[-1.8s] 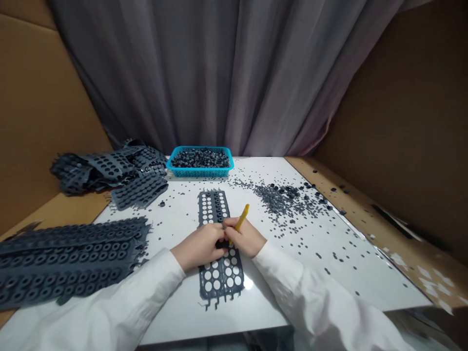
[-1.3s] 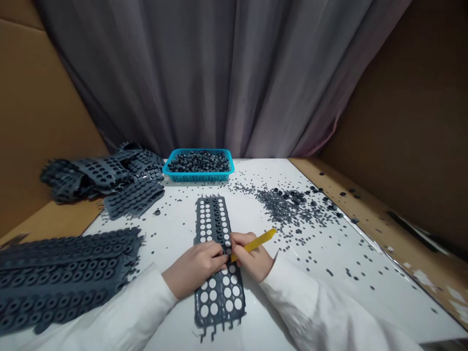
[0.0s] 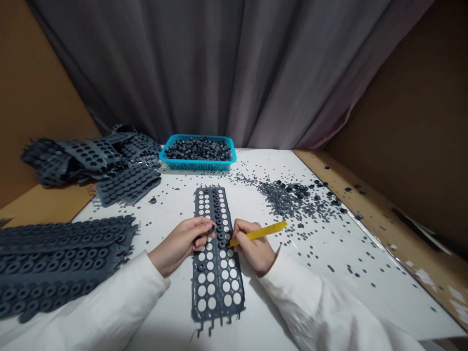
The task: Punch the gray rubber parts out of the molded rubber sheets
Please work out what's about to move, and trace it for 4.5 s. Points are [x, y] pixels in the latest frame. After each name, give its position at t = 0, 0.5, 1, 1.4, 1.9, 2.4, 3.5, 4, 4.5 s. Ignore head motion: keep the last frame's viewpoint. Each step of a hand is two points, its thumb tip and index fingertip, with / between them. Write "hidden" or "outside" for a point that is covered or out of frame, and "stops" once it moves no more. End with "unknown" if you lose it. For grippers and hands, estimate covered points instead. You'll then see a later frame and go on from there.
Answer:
yellow craft knife: [257, 233] [256, 234] [257, 235] [256, 235] [258, 229] [255, 231] [255, 225] stops
handful of gray rubber rings: [212, 230] hidden hidden hidden [203, 228] [213, 233] [206, 220] hidden hidden
left hand: [214, 224]/[215, 227] [220, 233]/[222, 237] [222, 246]/[224, 249] [224, 237]/[222, 244] [210, 219]/[211, 223] [222, 239]/[222, 238] [221, 222]/[221, 223] [222, 230]/[223, 232] [221, 222]/[222, 227]
right hand: [237, 235]/[238, 244] [236, 235]/[238, 244] [236, 236]/[240, 244] [236, 235]/[239, 245] [237, 230]/[236, 236] [235, 231]/[236, 241] [233, 223]/[233, 229] stops

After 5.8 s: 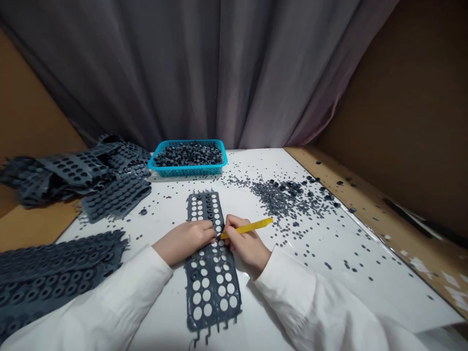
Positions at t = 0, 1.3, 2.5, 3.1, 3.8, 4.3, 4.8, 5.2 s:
yellow craft knife: [246, 228] [249, 226] [241, 219] [240, 220] [238, 219] [242, 220] [237, 221] [237, 220]
left hand: [214, 238]/[214, 241] [193, 216]/[197, 213] [214, 222]/[213, 227] [211, 228]/[212, 234] [211, 224]/[211, 228] [212, 229]/[215, 231] stops
right hand: [227, 230]/[228, 237] [228, 227]/[227, 230] [223, 221]/[224, 230] stops

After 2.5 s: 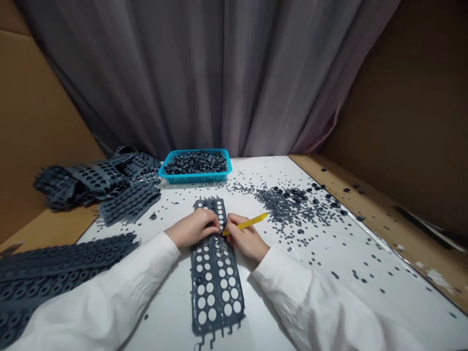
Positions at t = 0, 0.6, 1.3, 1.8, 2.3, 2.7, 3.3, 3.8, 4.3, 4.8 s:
gray perforated rubber sheet: [214, 260] [215, 259] [214, 257] [214, 258] [214, 257] [213, 258] [212, 246] stops
handful of gray rubber rings: hidden hidden hidden hidden hidden hidden [197, 207] [210, 221] hidden hidden
left hand: [219, 226]/[219, 231] [216, 232]/[218, 238] [216, 229]/[217, 233] [217, 233]/[220, 235] [217, 231]/[216, 237] [217, 231]/[219, 236] [210, 210]/[212, 212] [209, 217]/[216, 222] [200, 156]/[199, 159] [200, 147]/[199, 145]

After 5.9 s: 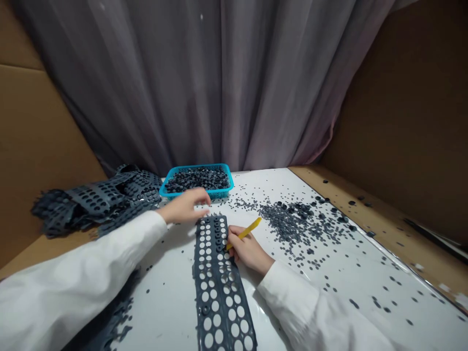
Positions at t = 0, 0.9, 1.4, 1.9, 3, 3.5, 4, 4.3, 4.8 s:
small bunch of gray rubber rings: hidden hidden [215, 232] [214, 232] [209, 221] [207, 223] [208, 224] [201, 236] hidden
left hand: [206, 209]/[207, 204] [218, 225]/[218, 228] [217, 228]/[217, 233] [213, 223]/[217, 233] [207, 218]/[212, 225] [204, 218]/[210, 229] [205, 219]/[211, 226] [201, 227]/[206, 225] [221, 245]/[224, 241]

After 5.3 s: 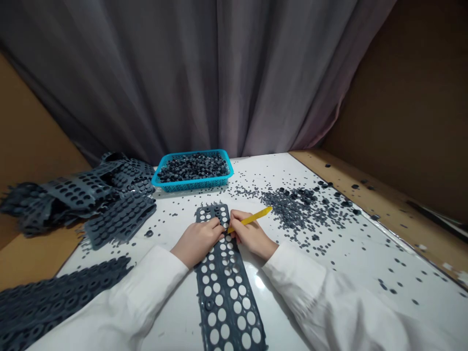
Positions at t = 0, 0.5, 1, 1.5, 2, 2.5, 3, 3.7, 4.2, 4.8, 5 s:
left hand: [222, 233]/[222, 234] [221, 234]/[220, 234] [220, 233]/[219, 233] [220, 234]/[219, 233] [221, 233]/[218, 233] [220, 230]/[217, 234] [219, 228]/[220, 231] [222, 234]/[221, 234] [221, 234]/[222, 232] [219, 233]/[218, 237] [218, 222]/[218, 226]

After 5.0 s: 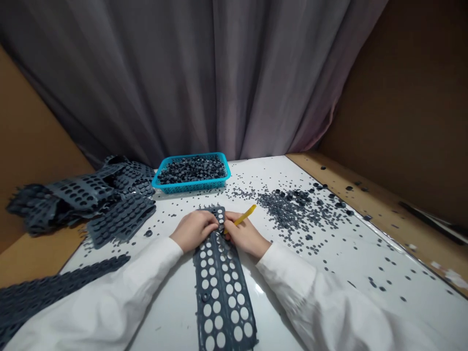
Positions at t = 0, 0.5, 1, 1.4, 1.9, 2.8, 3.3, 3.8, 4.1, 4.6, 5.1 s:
yellow craft knife: [241, 219] [252, 220] [240, 236] [243, 229] [243, 229] [248, 247] [259, 237] [254, 240] [256, 236] [262, 208] [255, 194]
single gray rubber ring: hidden hidden hidden hidden hidden [209, 230] [213, 220] [216, 216] [217, 215] hidden hidden
left hand: [215, 222]/[215, 226] [210, 217]/[215, 221] [209, 212]/[218, 221] [199, 189]/[197, 199] [168, 159]/[180, 168] [203, 216]/[213, 209] [208, 214]/[212, 209] [207, 212]/[215, 212] [208, 215]/[215, 220] [209, 224]/[209, 223] [216, 230]/[220, 223]
right hand: [226, 223]/[228, 230] [229, 212]/[226, 213] [212, 226]/[227, 221] [224, 215]/[231, 217] [226, 216]/[233, 216] [217, 233]/[233, 232] [219, 222]/[238, 218] [216, 221]/[237, 216] [217, 219]/[239, 214] [264, 200]/[261, 197] [240, 191]/[232, 201]

